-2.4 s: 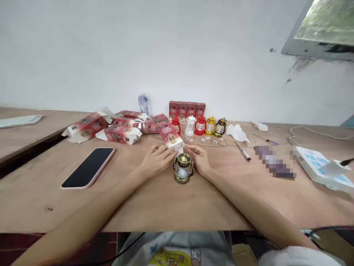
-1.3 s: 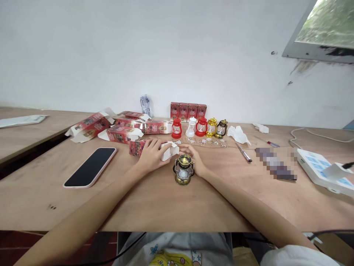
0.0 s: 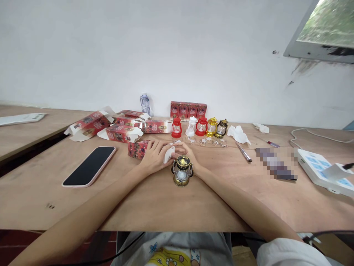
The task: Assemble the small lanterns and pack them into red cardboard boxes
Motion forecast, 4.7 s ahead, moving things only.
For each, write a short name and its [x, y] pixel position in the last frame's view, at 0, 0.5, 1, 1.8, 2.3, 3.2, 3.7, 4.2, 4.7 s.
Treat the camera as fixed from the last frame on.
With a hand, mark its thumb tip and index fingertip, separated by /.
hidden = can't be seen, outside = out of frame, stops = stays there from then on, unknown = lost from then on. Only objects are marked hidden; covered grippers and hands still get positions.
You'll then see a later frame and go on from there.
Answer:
red cardboard box: [143, 150] [145, 149] [158, 142] [161, 139] [166, 141] [169, 149] [171, 145] stops
bronze and black lantern: [182, 171] [182, 171] [182, 171] [182, 171] [179, 167] [165, 123] [175, 118] [175, 119] [181, 120]
left hand: [173, 156]/[173, 146] [172, 157]/[173, 148] [174, 158]/[178, 144] [163, 151]/[156, 137] [165, 154]/[161, 138] [174, 158]/[167, 140] stops
right hand: [172, 156]/[174, 146] [172, 157]/[175, 147] [174, 156]/[173, 140] [185, 151]/[172, 145] [177, 179]/[176, 158] [161, 127]/[166, 116] [172, 117]/[174, 109] [168, 128]/[177, 112] [178, 125]/[185, 101]

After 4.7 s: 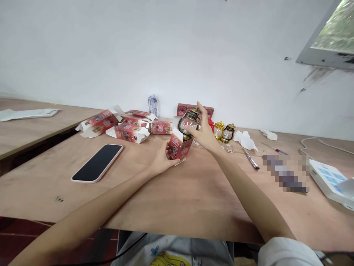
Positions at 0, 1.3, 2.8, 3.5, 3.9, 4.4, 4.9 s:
red cardboard box: [179, 146] [186, 153] [186, 158] [182, 161] [188, 137] [229, 111] [216, 116]
bronze and black lantern: [190, 123] [187, 141] hidden hidden hidden hidden hidden
left hand: [182, 161]/[175, 142] [184, 168]/[182, 148] [183, 170]/[175, 138] [175, 177]/[173, 145] [175, 175]/[173, 148] [174, 171]/[182, 161] [176, 169]/[182, 162]
right hand: [186, 127]/[195, 104] [185, 147]/[186, 139] [183, 143]/[172, 135] [178, 160]/[175, 139] [192, 138]/[180, 117] [227, 108]/[227, 105] [217, 115]/[222, 105]

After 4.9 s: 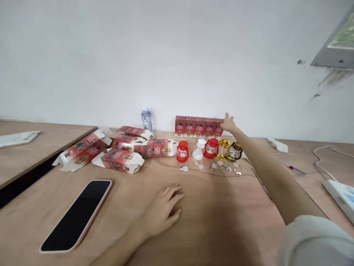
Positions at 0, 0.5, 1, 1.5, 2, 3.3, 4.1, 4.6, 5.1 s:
red lantern: [183, 151] [182, 153] [179, 182] [170, 199] [171, 195] [173, 198] [173, 188] stops
small white battery cover: [185, 169] [185, 169] [185, 169] [185, 169] [183, 171] [184, 187] [197, 207] stops
left hand: [178, 210]/[186, 197] [181, 197]/[182, 184] [171, 189]/[175, 176] [174, 189]/[174, 187] [175, 189]/[173, 181] [177, 189]/[175, 186] [176, 192]/[175, 181] stops
right hand: [220, 128]/[226, 116] [180, 152]/[178, 144] [186, 192]/[190, 185] [194, 181]/[190, 172] [186, 175]/[179, 168] [189, 182]/[183, 181] [189, 182]/[184, 180] [188, 183]/[184, 181] [193, 186]/[192, 186]

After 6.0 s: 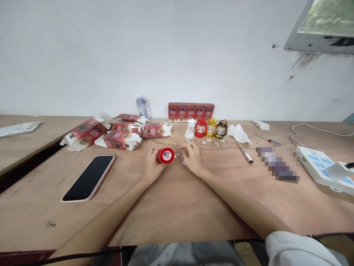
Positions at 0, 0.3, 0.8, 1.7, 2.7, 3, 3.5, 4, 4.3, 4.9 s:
right hand: [183, 150]/[179, 150] [179, 156]/[176, 154] [181, 153]/[179, 154] [175, 158]/[175, 159] [175, 144]/[173, 141] [174, 149]/[176, 145] [171, 152]/[172, 147] [167, 154]/[173, 144] [165, 154]/[170, 146] [187, 165]/[184, 166]

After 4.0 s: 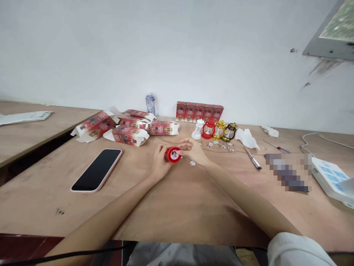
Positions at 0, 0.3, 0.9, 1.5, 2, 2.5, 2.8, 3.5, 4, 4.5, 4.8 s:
small white battery cover: [192, 163] [193, 163] [193, 163] [175, 153] [174, 152] [175, 153] hidden hidden hidden hidden hidden
right hand: [176, 153]/[181, 143] [174, 152]/[178, 144] [193, 165]/[190, 166] [177, 156]/[174, 158] [177, 157]/[171, 157] [177, 164]/[173, 157] [174, 166]/[177, 155] [176, 163]/[178, 155] [185, 157]/[182, 156] [183, 157]/[182, 157] [186, 153]/[185, 155]

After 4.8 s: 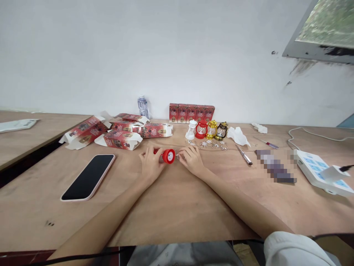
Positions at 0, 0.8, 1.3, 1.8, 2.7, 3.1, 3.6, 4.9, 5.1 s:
red lantern: [168, 156] [170, 158] [170, 159] [170, 157] [157, 149] [154, 148] [158, 150] [157, 149] [161, 153]
thin wire lantern handle: hidden hidden hidden hidden [172, 156] [173, 154] [177, 151] [176, 150] [178, 154]
left hand: [165, 159]/[165, 151] [170, 161]/[169, 153] [167, 159]/[169, 152] [168, 157]/[168, 151] [153, 144]/[146, 146] [151, 143]/[147, 146] [154, 142]/[155, 145] [152, 142]/[155, 145] [159, 144]/[160, 147]

